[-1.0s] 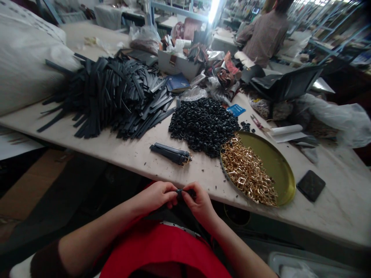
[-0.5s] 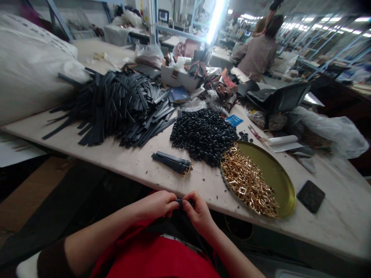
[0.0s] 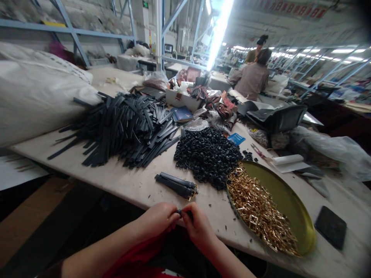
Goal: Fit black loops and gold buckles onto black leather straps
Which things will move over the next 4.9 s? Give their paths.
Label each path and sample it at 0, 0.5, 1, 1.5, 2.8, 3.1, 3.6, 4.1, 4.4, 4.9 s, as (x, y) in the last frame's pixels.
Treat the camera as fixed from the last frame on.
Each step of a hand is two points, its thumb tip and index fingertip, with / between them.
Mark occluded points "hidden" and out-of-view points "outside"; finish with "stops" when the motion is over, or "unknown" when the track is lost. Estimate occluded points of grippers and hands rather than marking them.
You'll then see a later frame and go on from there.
black leather strap with gold buckle: (180, 212) (177, 205) (160, 189) (164, 190) stops
black leather strap: hidden hidden hidden (173, 135) (186, 189) (189, 200) (193, 192) (191, 193) (192, 198) (200, 211)
small black loop: hidden hidden hidden hidden (192, 183) (196, 193) (196, 189) hidden hidden hidden
left hand: (178, 214)/(177, 224) (177, 207)/(176, 213) (169, 156)/(168, 160) (167, 144)/(169, 140) (183, 192)/(182, 198) (185, 204)/(184, 211) (192, 196)/(192, 197) (189, 197)/(186, 203) (192, 204)/(188, 209) (200, 215)/(196, 221)
right hand: (183, 213)/(183, 215) (180, 204)/(177, 204) (173, 193)/(172, 181) (185, 186)/(185, 176) (197, 182)/(196, 184) (199, 196)/(197, 191) (199, 192)/(199, 186) (209, 186)/(210, 184) (236, 188)/(238, 189) (240, 191)/(238, 190)

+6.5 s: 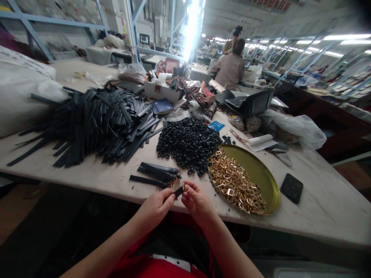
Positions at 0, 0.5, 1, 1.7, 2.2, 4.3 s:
black leather strap: (178, 192) (176, 200) (180, 195) (180, 207) (179, 200) (170, 203)
gold buckle: (184, 187) (180, 193) (174, 195) (171, 206) (174, 198) (172, 203)
left hand: (176, 194)/(178, 201) (176, 203)/(178, 212) (177, 198)/(175, 204) (175, 208)/(172, 218) (178, 202)/(175, 202) (167, 209)/(171, 195)
right hand: (185, 187)/(186, 185) (180, 196)/(179, 190) (177, 197)/(178, 198) (177, 208)/(179, 210) (181, 202)/(179, 203) (175, 201)/(176, 199)

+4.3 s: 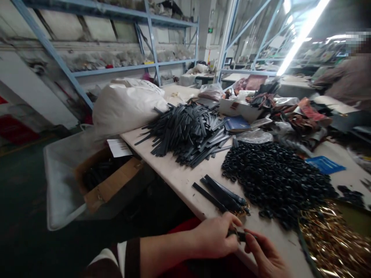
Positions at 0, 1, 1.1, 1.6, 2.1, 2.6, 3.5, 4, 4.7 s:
black leather strap: (237, 234) (239, 242) (239, 243) (237, 262) (235, 260) (228, 217) (213, 205) hidden hidden
black leather strap: hidden hidden hidden hidden hidden hidden hidden (253, 219) (228, 230)
gold buckle: (239, 235) (260, 248) (258, 251) hidden hidden hidden hidden hidden hidden
left hand: (234, 239)/(238, 225) (241, 250)/(242, 246) (241, 249)/(241, 245) (238, 267)/(242, 264) (237, 271)/outside (230, 223)/(223, 223) (203, 152)/(204, 154) (228, 206)/(231, 207) (222, 212)/(217, 212)
right hand: (244, 236)/(242, 232) (247, 240)/(253, 238) (242, 242)/(243, 239) (243, 264)/(241, 266) (240, 266)/(233, 255) (232, 220)/(227, 213) (229, 215)/(228, 197) (264, 230)/(259, 219) (251, 267)/outside

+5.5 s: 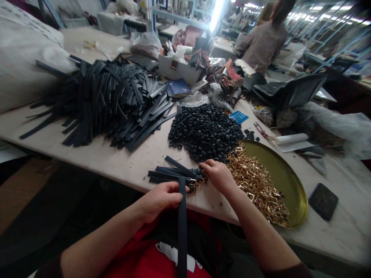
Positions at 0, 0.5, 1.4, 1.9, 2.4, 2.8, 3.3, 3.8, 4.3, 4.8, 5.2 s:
black leather strap: (182, 220) (188, 195) (196, 194) (195, 193) (195, 193) (186, 195) (186, 199) (184, 210) (188, 215) (189, 213) (191, 191)
gold buckle: hidden hidden hidden hidden (206, 196) (194, 203) (195, 195) (189, 209) (181, 213) (186, 212) (187, 201)
small black loop: (200, 166) (210, 170) (200, 192) hidden hidden hidden hidden hidden hidden hidden hidden
left hand: (187, 200)/(191, 192) (193, 198)/(195, 201) (194, 200)/(195, 194) (194, 199)/(191, 205) (202, 204)/(201, 200) (191, 205)/(190, 207) (184, 203)/(189, 207) (189, 212)/(186, 217) (186, 220)/(181, 229) (189, 218)/(183, 215) (188, 193)/(186, 200)
right hand: (206, 170)/(200, 165) (210, 177)/(209, 167) (193, 204)/(200, 176) (238, 175)/(240, 175) (211, 198)/(207, 195) (193, 211)/(195, 195) (198, 193)/(195, 190) (193, 206)/(189, 206) (194, 211)/(192, 218) (192, 217)/(188, 219) (213, 167)/(210, 169)

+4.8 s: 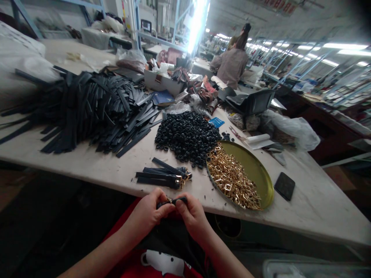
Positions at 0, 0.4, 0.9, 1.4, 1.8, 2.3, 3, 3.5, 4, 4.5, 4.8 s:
black leather strap: (174, 202) (175, 184) (173, 182) (170, 203) (169, 201) (171, 192) (166, 209) (168, 225) (172, 221) stops
gold buckle: (171, 201) (172, 191) (173, 180) (169, 191) (165, 201) (168, 192) (183, 200) hidden hidden hidden hidden
small black loop: hidden (194, 161) (182, 177) (175, 202) (170, 202) (173, 192) (172, 210) (165, 227) (167, 223) (170, 223) hidden
left hand: (174, 204)/(169, 205) (173, 185)/(172, 192) (173, 184)/(174, 189) (170, 208)/(167, 218) (166, 203)/(165, 199) (169, 194)/(166, 193) (173, 213)/(173, 209) (166, 231)/(172, 224) (169, 227)/(172, 221) (170, 226)/(174, 222) (172, 228)/(176, 226)
right hand: (177, 203)/(173, 207) (196, 164)/(194, 166) (185, 175)/(182, 180) (178, 202)/(178, 198) (176, 199)/(178, 189) (185, 182)/(176, 187) (175, 204)/(182, 208) (172, 224)/(171, 221) (171, 225)/(172, 220) (176, 226)/(174, 221) (175, 224)/(176, 222)

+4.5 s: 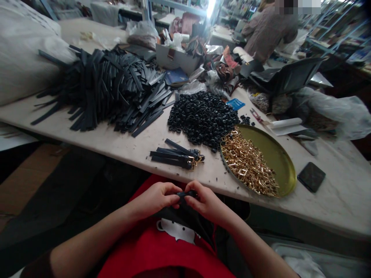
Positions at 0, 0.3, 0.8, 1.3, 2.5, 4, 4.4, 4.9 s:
black leather strap: (183, 195) (184, 196) (180, 193) (175, 149) (167, 149) stops
black leather strap: hidden hidden hidden hidden (190, 186) (190, 174) (194, 174) (194, 160)
left hand: (180, 199)/(184, 196) (183, 200)/(186, 199) (181, 197)/(179, 207) (176, 144)/(174, 145) (188, 185)/(191, 192) (187, 179)/(185, 190) (192, 176)/(193, 169) (194, 163)/(190, 172)
right hand: (186, 199)/(185, 195) (185, 197)/(186, 196) (183, 196)/(179, 192) (182, 145)/(179, 147) (196, 174)/(195, 179) (200, 171)/(198, 165) (189, 182)/(192, 161) (233, 148)/(236, 148)

